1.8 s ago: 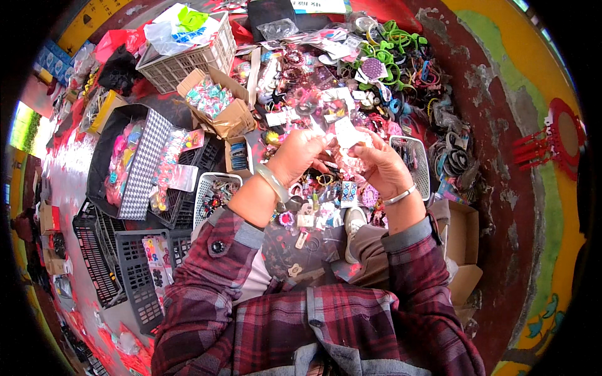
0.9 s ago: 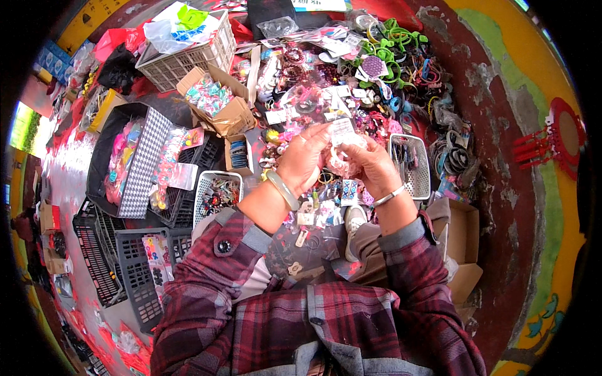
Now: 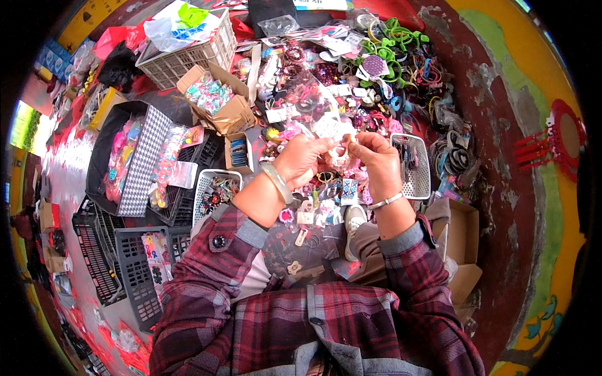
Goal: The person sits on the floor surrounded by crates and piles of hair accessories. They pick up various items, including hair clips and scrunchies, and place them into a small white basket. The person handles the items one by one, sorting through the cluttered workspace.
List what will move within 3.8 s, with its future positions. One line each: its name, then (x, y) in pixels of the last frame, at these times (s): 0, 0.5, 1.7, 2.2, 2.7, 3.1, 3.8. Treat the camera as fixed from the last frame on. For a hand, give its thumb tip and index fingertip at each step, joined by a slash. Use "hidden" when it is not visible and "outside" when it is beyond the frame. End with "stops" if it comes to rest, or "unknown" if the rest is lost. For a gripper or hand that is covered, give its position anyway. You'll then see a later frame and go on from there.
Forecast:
pink scrunchie on a white card: (340, 153) (342, 161) (351, 146) (343, 142) (340, 142) (342, 140) (352, 130)
small clear plastic bag: (314, 105) (322, 109) (348, 124) (337, 118) (340, 124) (343, 124) (350, 118)
left hand: (333, 136)/(342, 140) (339, 142)/(347, 141) (337, 149)/(348, 147) (328, 142)/(339, 140) (337, 150)/(345, 151) (339, 151)/(348, 150) (342, 150)/(349, 139)
right hand: (351, 142)/(353, 134) (362, 145)/(352, 142) (363, 135)/(360, 139) (345, 146)/(352, 132) (348, 148)/(351, 149) (350, 146)/(357, 139) (367, 141)/(366, 138)

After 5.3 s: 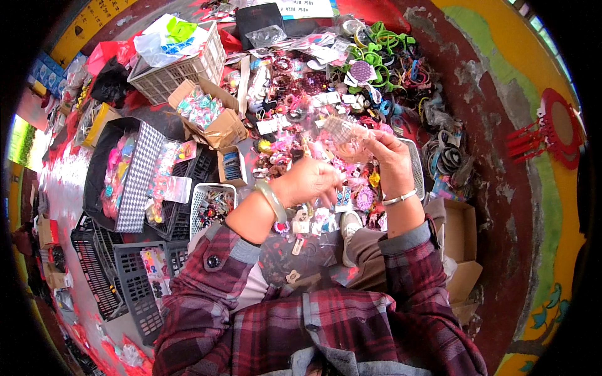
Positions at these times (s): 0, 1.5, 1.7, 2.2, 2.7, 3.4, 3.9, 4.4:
pink scrunchie on a white card: (351, 146) (343, 159) (338, 165) stops
small clear plastic bag: (342, 137) (341, 163) (336, 169) stops
left hand: (341, 172)/(340, 181) (333, 148)/(346, 148) (331, 145)/(343, 151) (330, 147)/(340, 151) (326, 139)/(339, 143) stops
right hand: (367, 138)/(363, 134) (358, 151)/(357, 144) (351, 159)/(347, 151) (349, 162)/(346, 150) (347, 158)/(344, 154) (352, 151)/(353, 154) (358, 144)/(354, 138) (348, 154)/(345, 156)

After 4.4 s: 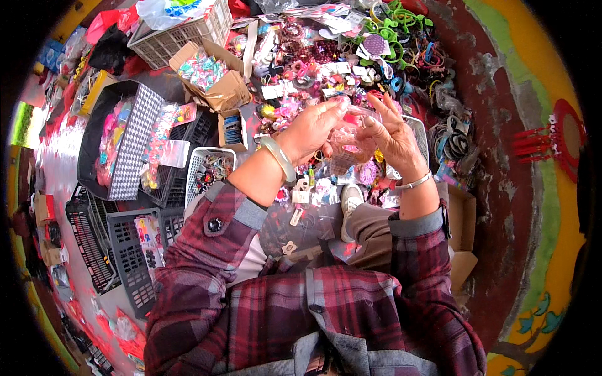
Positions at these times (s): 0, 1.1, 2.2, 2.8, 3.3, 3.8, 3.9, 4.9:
pink scrunchie on a white card: (350, 134) (339, 105) (357, 129) (348, 133) (345, 138) (341, 120) (337, 113) (349, 127)
small clear plastic bag: (347, 141) (339, 113) (354, 135) (345, 140) (344, 145) (337, 125) (333, 120) (346, 135)
left hand: (344, 104)/(357, 112) (304, 75)/(325, 80) (346, 105)/(360, 104) (344, 117)/(356, 118) (344, 124)/(353, 124) (321, 99)/(332, 100) (314, 94)/(324, 94) (327, 99)/(339, 101)
right hand: (363, 123)/(358, 125) (349, 132)/(345, 132) (389, 105)/(370, 110) (358, 117)/(357, 111) (357, 119)/(360, 119) (439, 108)/(438, 107) (442, 110)/(440, 108) (379, 108)/(372, 107)

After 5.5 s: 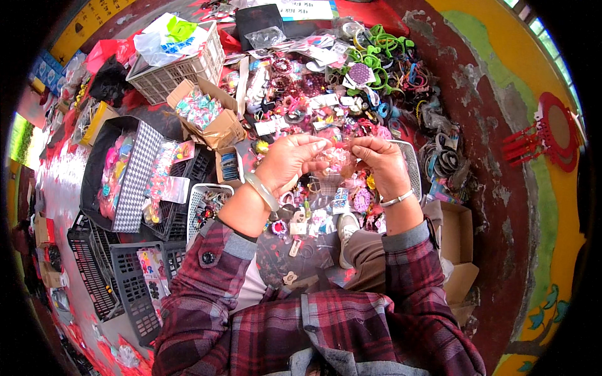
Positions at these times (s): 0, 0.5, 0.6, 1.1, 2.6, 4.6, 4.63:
pink scrunchie on a white card: (335, 163) (337, 168) (336, 168) (336, 169) (336, 168) (328, 179) (328, 180)
small clear plastic bag: (333, 170) (336, 176) (336, 176) (335, 177) (335, 174) (328, 185) (328, 186)
left hand: (320, 143)/(328, 140) (319, 143)/(328, 141) (320, 147)/(328, 142) (313, 147)/(323, 142) (321, 145)/(330, 143) (329, 166)/(328, 163) (329, 168)/(327, 168)
right hand: (356, 149)/(351, 143) (357, 147)/(354, 142) (357, 148)/(354, 142) (361, 146)/(359, 143) (358, 152)/(359, 151) (342, 158)/(343, 159) (341, 159)/(342, 161)

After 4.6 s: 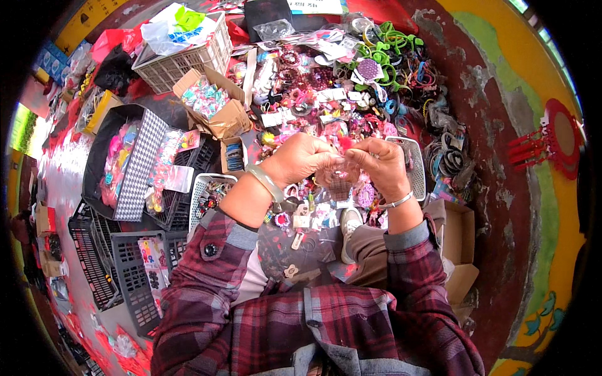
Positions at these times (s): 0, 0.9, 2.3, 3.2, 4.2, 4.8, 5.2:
pink scrunchie on a white card: (337, 173) (319, 129) (170, 132) hidden hidden hidden hidden
small clear plastic bag: (337, 179) (322, 132) (173, 129) (129, 138) hidden hidden hidden
left hand: (338, 161)/(337, 161) (296, 109)/(306, 112) (151, 135)/(160, 134) (124, 145)/(122, 147) (181, 204)/(189, 205) (235, 144)/(246, 136) (205, 151)/(218, 140)
right hand: (350, 153)/(352, 155) (346, 146)/(334, 146) (347, 131)/(341, 139) (309, 156)/(307, 164) (306, 270)/(310, 268) (321, 263)/(323, 260) (301, 232)/(300, 225)

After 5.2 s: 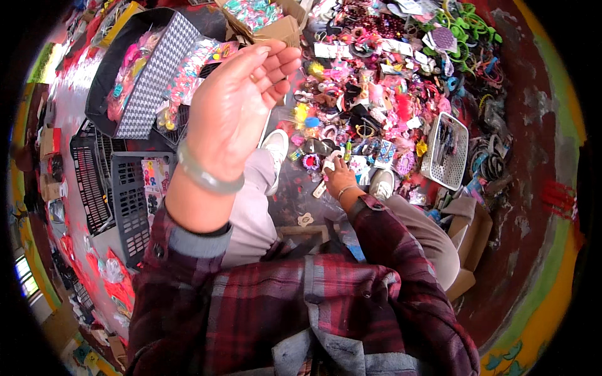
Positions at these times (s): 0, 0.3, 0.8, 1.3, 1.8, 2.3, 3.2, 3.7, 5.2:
teal glitter pom-pom hair clips on a card: hidden hidden (332, 124) (364, 102) (397, 134) (426, 138) (442, 126) (433, 132) (430, 135)
left hand: (257, 54)/(279, 45) (236, 57)/(262, 45) (288, 56)/(307, 54) (350, 85)/(357, 84) (395, 124)/(403, 120) (403, 130)/(413, 115) (394, 128)/(424, 130) (401, 120)/(416, 118) (405, 132)/(407, 100)
right hand: (328, 180)/(328, 172) (322, 163)/(320, 158) (342, 136)/(337, 132) (396, 122)/(381, 110) (442, 134)/(426, 108) (441, 158)/(455, 140) (443, 168)/(470, 115) (436, 156)/(445, 127) (447, 137)/(426, 121)

